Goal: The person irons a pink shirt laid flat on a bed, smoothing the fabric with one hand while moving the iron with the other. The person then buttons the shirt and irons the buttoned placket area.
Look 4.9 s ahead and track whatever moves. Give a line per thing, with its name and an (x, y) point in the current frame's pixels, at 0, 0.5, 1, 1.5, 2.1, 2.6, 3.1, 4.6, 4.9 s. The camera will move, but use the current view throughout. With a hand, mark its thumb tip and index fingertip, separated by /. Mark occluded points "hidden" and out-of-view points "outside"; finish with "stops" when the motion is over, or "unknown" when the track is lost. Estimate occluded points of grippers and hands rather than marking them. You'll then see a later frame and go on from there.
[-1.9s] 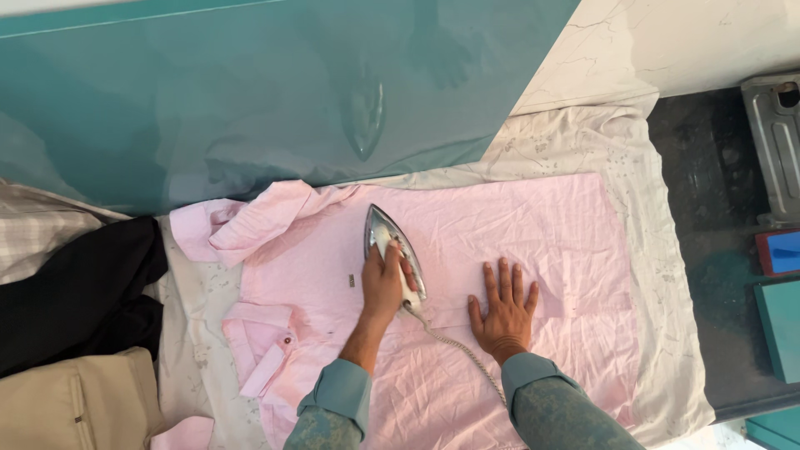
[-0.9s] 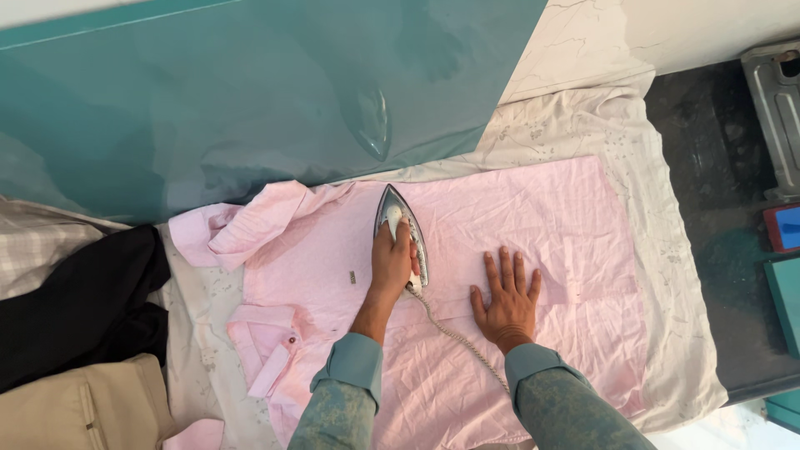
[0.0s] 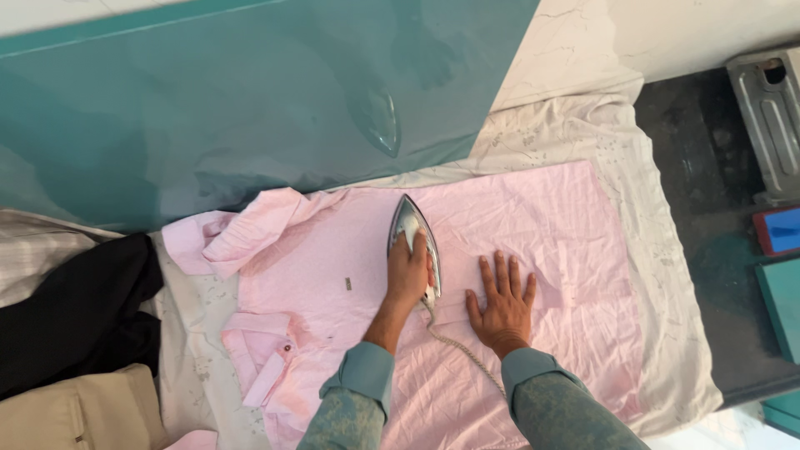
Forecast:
white and chrome corded iron: (414, 246) (418, 256) (418, 256) (418, 256) (418, 256) (436, 241) (498, 247) (449, 253) (449, 253)
left hand: (422, 231)/(428, 246) (368, 277)/(354, 254) (370, 284)/(351, 253) (372, 286)/(354, 256) (372, 288)/(353, 257) (372, 287)/(353, 257) (370, 288)/(349, 257) (305, 353)/(311, 356) (304, 349)/(310, 354)
right hand: (470, 291)/(484, 257) (471, 296)/(485, 261) (538, 290)/(558, 260) (504, 268)/(509, 240) (498, 228)/(495, 225) (440, 247)/(437, 242) (505, 247)/(512, 221) (323, 345)/(318, 338) (320, 346)/(315, 341)

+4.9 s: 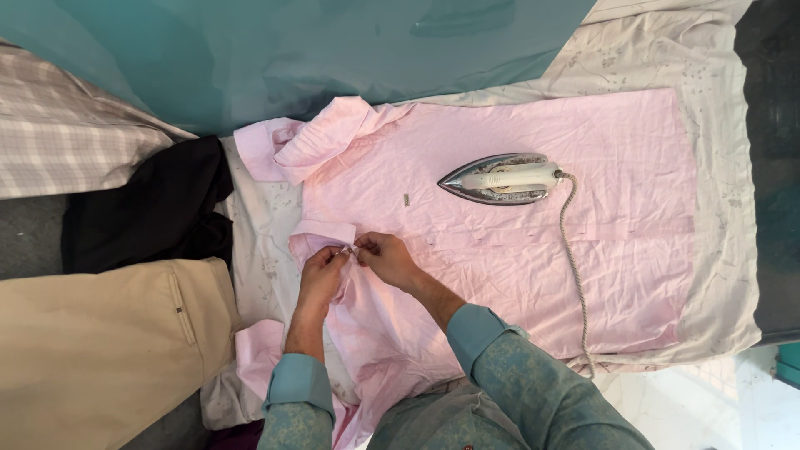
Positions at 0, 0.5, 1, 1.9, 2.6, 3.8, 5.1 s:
left hand: (346, 251)/(350, 257) (344, 250)/(351, 253) (351, 257)/(356, 255) (345, 245)/(350, 250) (379, 278)/(376, 271) (381, 259)/(382, 262) (379, 254)/(382, 253)
right hand: (360, 252)/(356, 248) (359, 252)/(356, 248) (358, 257)/(358, 256) (358, 250)/(357, 252) (381, 260)/(375, 252) (384, 262)/(384, 258) (386, 253)/(385, 247)

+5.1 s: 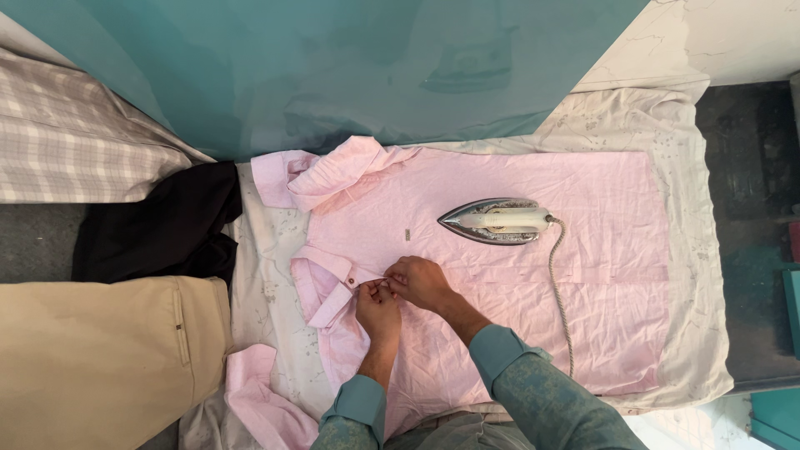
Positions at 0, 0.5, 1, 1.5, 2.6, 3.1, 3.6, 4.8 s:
left hand: (383, 284)/(386, 283) (385, 282)/(387, 284) (382, 283)/(383, 290) (380, 286)/(375, 284) (435, 284)/(432, 282) (431, 285)/(430, 283) (426, 285)/(428, 286) (458, 291)/(455, 282)
right hand: (392, 283)/(390, 277) (393, 284)/(395, 278) (392, 284)/(392, 277) (387, 276)/(391, 272) (438, 280)/(438, 275) (440, 284)/(437, 278) (435, 285)/(436, 279) (470, 285)/(463, 277)

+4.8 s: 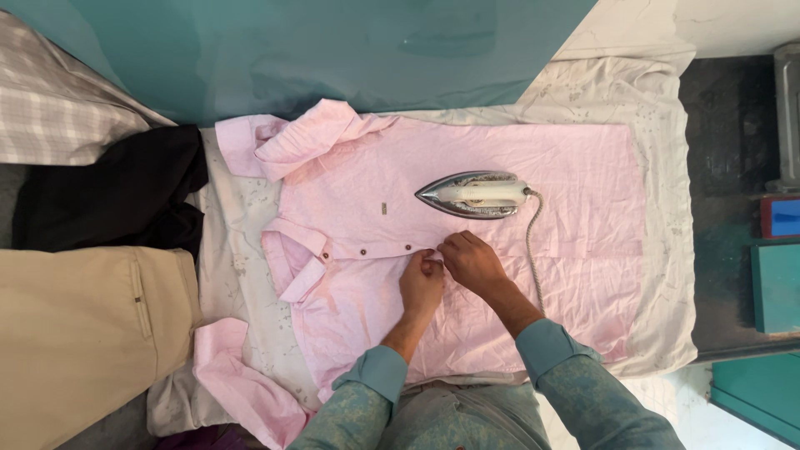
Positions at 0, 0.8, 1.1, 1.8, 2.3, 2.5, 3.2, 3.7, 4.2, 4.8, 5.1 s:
left hand: (436, 263)/(434, 254) (448, 262)/(444, 259) (446, 262)/(442, 259) (452, 261)/(450, 258) (448, 258)/(448, 258) (446, 258)/(442, 251) (446, 258)/(439, 254) (446, 259)/(438, 252) (446, 257)/(435, 251) (418, 264)/(419, 265) (470, 275)/(474, 279)
right hand: (448, 256)/(441, 248) (452, 257)/(452, 250) (458, 251)/(456, 246) (455, 257)/(456, 251) (455, 259)/(455, 253) (456, 262)/(453, 253) (452, 260)/(453, 255) (454, 253)/(455, 252) (447, 251)/(452, 252) (509, 254)/(510, 247) (499, 263)/(498, 251)

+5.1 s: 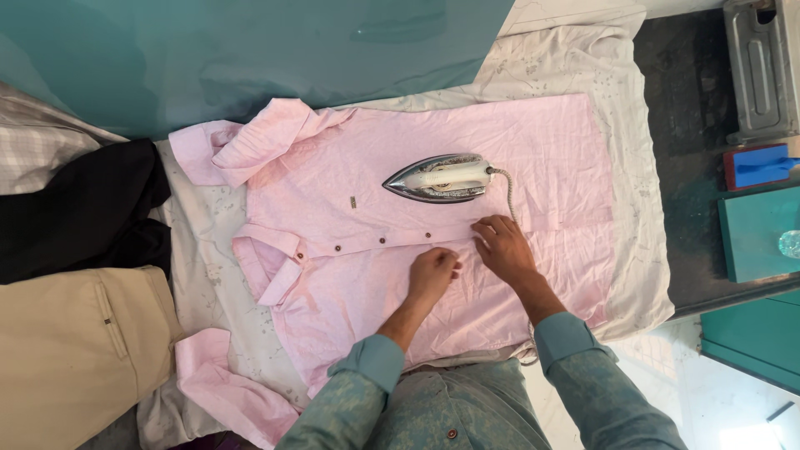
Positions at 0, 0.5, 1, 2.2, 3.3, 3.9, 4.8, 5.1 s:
left hand: (452, 255)/(457, 258) (476, 241)/(470, 233) (470, 231)/(472, 231) (473, 235)/(473, 230) (469, 232)/(467, 231) (471, 233)/(463, 228) (450, 261)/(454, 245) (456, 256)/(457, 246)
right hand: (479, 240)/(476, 228) (479, 230)/(478, 225) (478, 229)/(477, 226) (479, 228)/(476, 223) (475, 231)/(475, 226) (468, 222)/(477, 213) (486, 276)/(486, 262) (518, 236)/(520, 221)

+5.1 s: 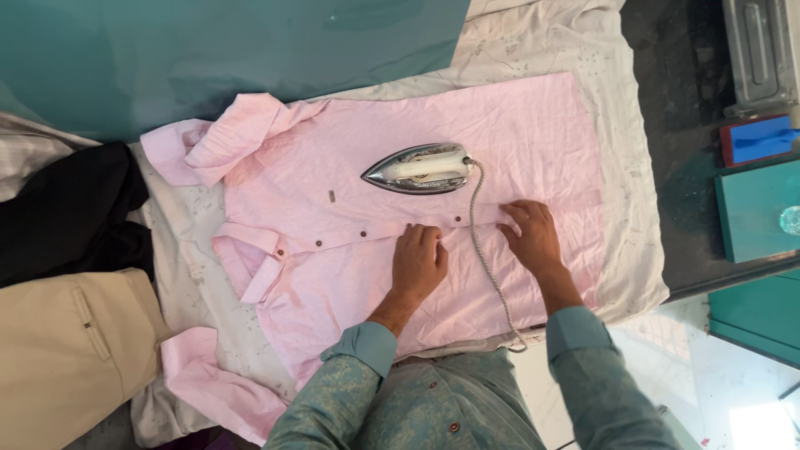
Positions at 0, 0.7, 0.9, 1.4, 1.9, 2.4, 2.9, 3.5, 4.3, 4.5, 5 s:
left hand: (442, 247)/(442, 237) (496, 217)/(497, 209) (496, 217)/(492, 213) (499, 228)/(498, 222) (497, 237)/(500, 213) (496, 240)/(501, 211) (497, 240)/(505, 220) (495, 241)/(503, 213) (499, 210)/(496, 207) (497, 210)/(496, 208) (490, 211)/(493, 210)
right hand: (505, 223)/(506, 208) (509, 209)/(508, 203) (513, 209)/(512, 203) (508, 233)/(504, 220) (571, 212)/(566, 205) (585, 224)/(603, 215) (572, 205)/(576, 182) (546, 220)/(547, 209) (505, 207)/(504, 201) stops

